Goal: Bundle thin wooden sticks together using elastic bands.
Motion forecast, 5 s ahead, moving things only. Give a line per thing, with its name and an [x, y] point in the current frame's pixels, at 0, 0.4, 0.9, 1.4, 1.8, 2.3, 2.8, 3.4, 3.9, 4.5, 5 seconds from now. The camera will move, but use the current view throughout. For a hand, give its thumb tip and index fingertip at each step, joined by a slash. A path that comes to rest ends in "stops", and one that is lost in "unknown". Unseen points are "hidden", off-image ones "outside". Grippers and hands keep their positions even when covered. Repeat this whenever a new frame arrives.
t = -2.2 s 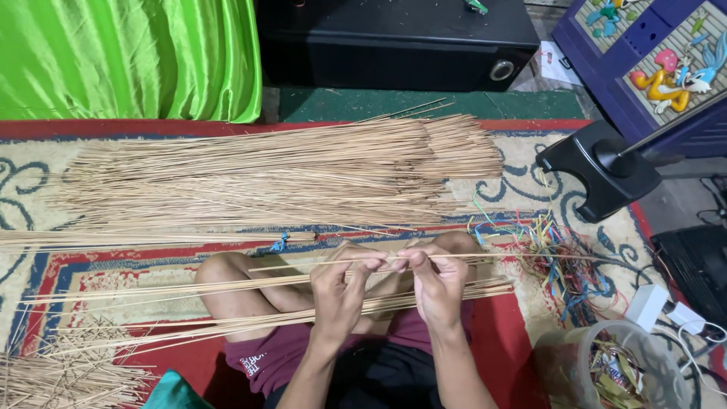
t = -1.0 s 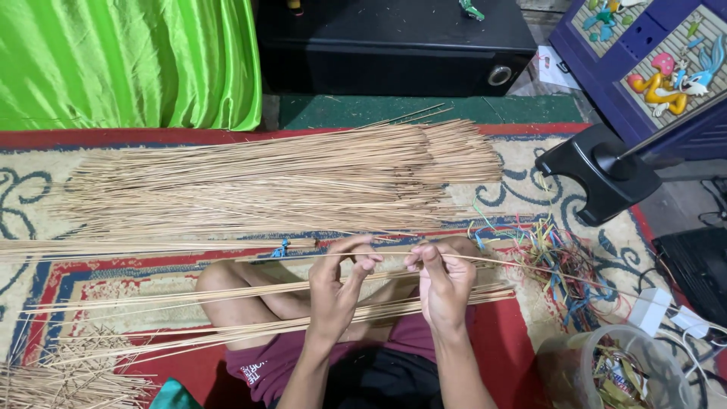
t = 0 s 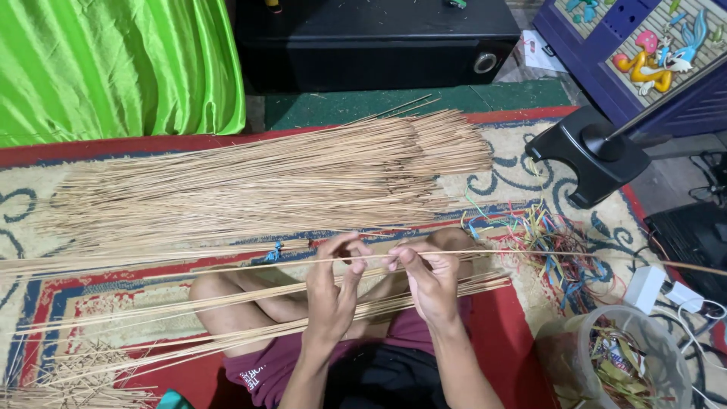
single thin wooden stick: [466, 252] [471, 249] [450, 243] [379, 246] [334, 247] [350, 247] [345, 252] [331, 272] [319, 283] [291, 270] [289, 271]
left hand: [361, 262]/[357, 234] [337, 255]/[349, 275] [314, 247]/[326, 248] [303, 253]/[318, 261] [283, 251]/[298, 253] [319, 245]/[324, 250] [324, 251]/[331, 252] [351, 271]/[362, 271] [353, 274]/[362, 268] [310, 266]/[319, 265] [317, 266]/[318, 261]
right hand: [403, 254]/[394, 254] [401, 250]/[388, 249] [403, 241]/[392, 240] [396, 239]/[385, 243] [405, 234]/[396, 236] [393, 239]/[388, 223] [408, 242]/[398, 239] [407, 268]/[401, 266] [404, 270]/[394, 269] [395, 273]/[394, 271] [435, 257]/[426, 258]

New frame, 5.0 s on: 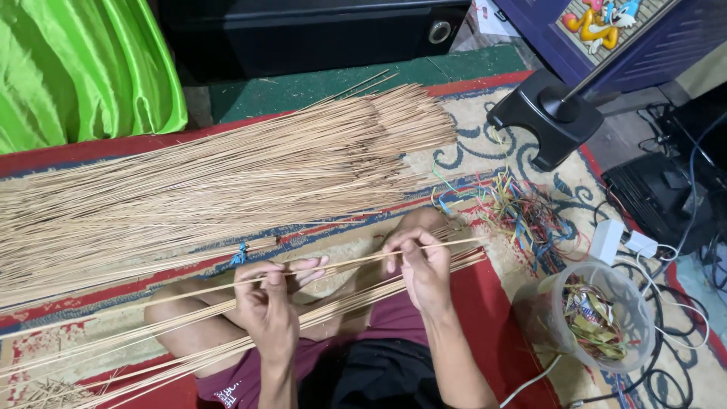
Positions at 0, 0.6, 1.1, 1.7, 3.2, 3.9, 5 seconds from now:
single thin wooden stick: [244, 282] [226, 289] [241, 268] [232, 244] [259, 293] [251, 287] hidden
small bunch of thin wooden sticks: [222, 308] [222, 308] [222, 308] [222, 308] [254, 298] [251, 294] [248, 292]
left hand: [277, 272]/[277, 266] [313, 261]/[320, 256] [340, 250]/[354, 234] [300, 233]/[321, 233] [322, 275]/[322, 277] [319, 271]/[319, 272] [320, 273]/[320, 269]
right hand: [405, 245]/[396, 246] [397, 239]/[387, 241] [422, 230]/[401, 234] [438, 223]/[434, 218] [394, 250]/[392, 246] stops

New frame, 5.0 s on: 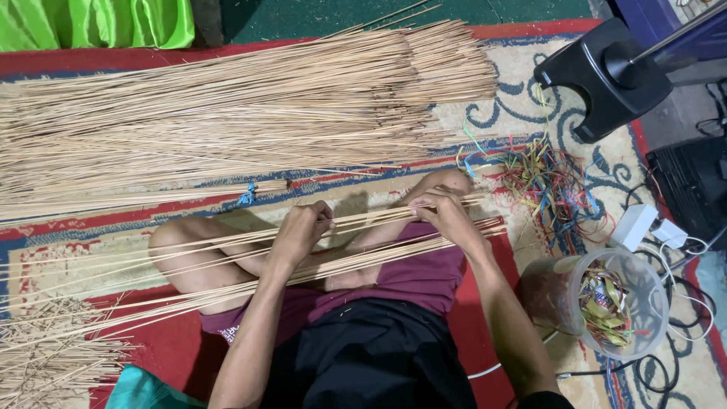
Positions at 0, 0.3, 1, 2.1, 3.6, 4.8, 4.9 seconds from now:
single thin wooden stick: hidden hidden hidden hidden [397, 149] [492, 197] [488, 201]
small bunch of thin wooden sticks: [256, 243] [255, 245] [253, 246] [232, 260] stops
left hand: [331, 230]/[333, 226] [328, 232]/[331, 229] [329, 230]/[329, 227] [293, 176]/[282, 175] [245, 152]/[269, 152] [326, 225]/[334, 220] [317, 226]/[336, 221]
right hand: [412, 214]/[408, 206] [413, 216]/[412, 208] [410, 218]/[409, 209] [361, 144]/[357, 136] [467, 134]/[469, 127] [402, 205]/[395, 210] [406, 209]/[397, 212]

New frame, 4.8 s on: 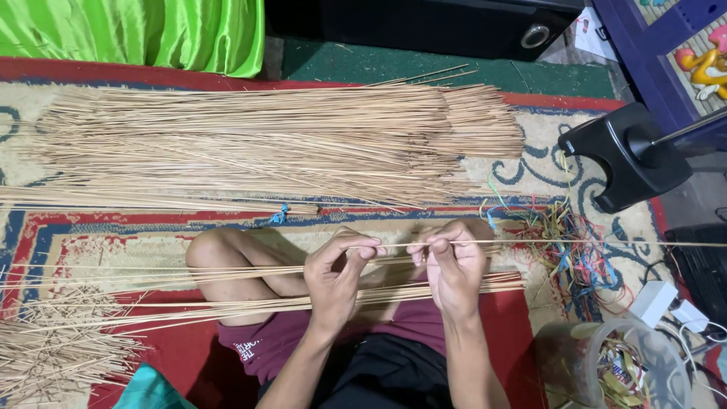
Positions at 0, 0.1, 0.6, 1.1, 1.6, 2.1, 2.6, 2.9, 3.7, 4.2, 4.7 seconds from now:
single thin wooden stick: [528, 241] [525, 244] [517, 237] [515, 253] [530, 231] [525, 237] [520, 240] [510, 250] [464, 240] [463, 246] [452, 246]
left hand: [372, 245]/[379, 242] [366, 245]/[381, 243] [372, 261]/[390, 257] [380, 259]/[387, 255] [390, 262]/[392, 261] [378, 251]/[393, 247] [371, 245]/[378, 253] [383, 246]/[384, 229] [367, 235]/[381, 238] [373, 234]/[382, 229] [360, 233]/[374, 246]
right hand: [440, 238]/[431, 242] [444, 242]/[434, 244] [451, 245]/[441, 250] [434, 255]/[430, 254] [430, 245]/[429, 254] [421, 247]/[413, 252] [415, 239]/[403, 223] [404, 241]/[395, 226] [417, 231]/[407, 216] [410, 235]/[403, 219] [411, 237]/[405, 223]

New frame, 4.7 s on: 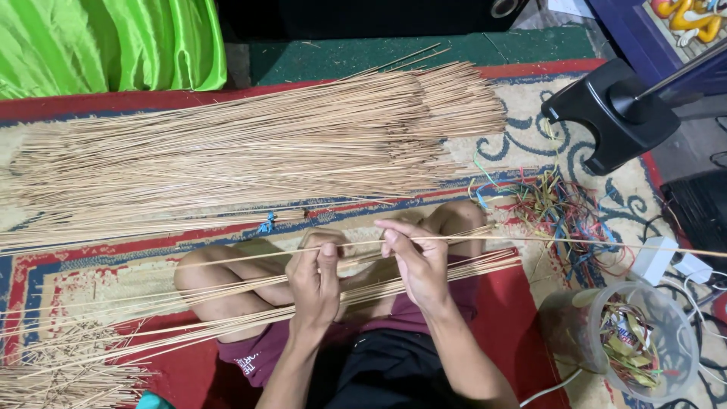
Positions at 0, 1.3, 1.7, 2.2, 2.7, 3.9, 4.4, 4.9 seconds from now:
single thin wooden stick: [426, 239] [400, 241] [384, 246] [347, 243] [367, 246] [326, 245] [317, 246] [297, 246]
left hand: [328, 240]/[346, 250] [334, 240]/[351, 244] [338, 241]/[354, 243] [330, 241]/[348, 257] [323, 241]/[341, 248] [310, 241]/[327, 245] [328, 238]/[341, 243] [318, 238]/[327, 243]
right hand: [386, 234]/[378, 221] [382, 237]/[376, 227] [378, 241]/[372, 231] [392, 234]/[382, 226] [381, 238]/[375, 227] [416, 233]/[404, 231] [382, 247]/[373, 244] [400, 230]/[389, 227]

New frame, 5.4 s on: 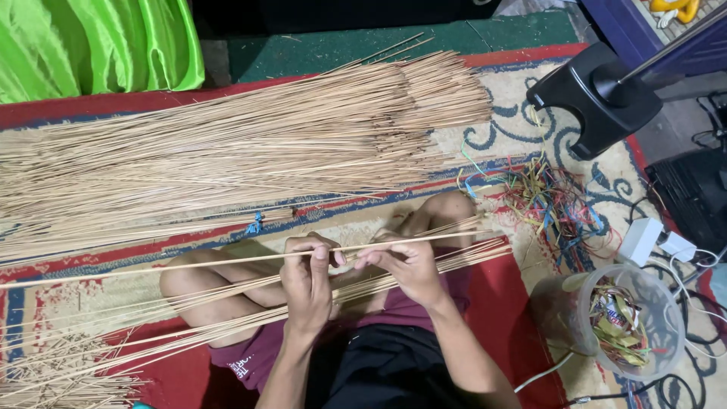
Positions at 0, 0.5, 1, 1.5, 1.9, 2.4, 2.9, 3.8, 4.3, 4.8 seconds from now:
single thin wooden stick: [250, 259] [241, 266] [210, 265] [206, 264] [202, 250] [199, 244] [216, 244] [243, 251] hidden hidden
left hand: [320, 244]/[327, 249] [302, 248]/[313, 250] [301, 245]/[313, 245] [288, 248]/[306, 249] [282, 245]/[304, 245] [327, 233]/[331, 228] [250, 232]/[252, 222] [353, 270]/[351, 246] [337, 270]/[341, 270] [343, 256]/[337, 256]
right hand: [363, 257]/[358, 257] [412, 228]/[396, 225] [421, 224]/[401, 219] [417, 230]/[384, 263] [377, 253]/[376, 250] [382, 238]/[376, 243] [424, 216]/[414, 218] [418, 231]/[425, 234] [417, 235]/[415, 229] [387, 209]/[386, 202]

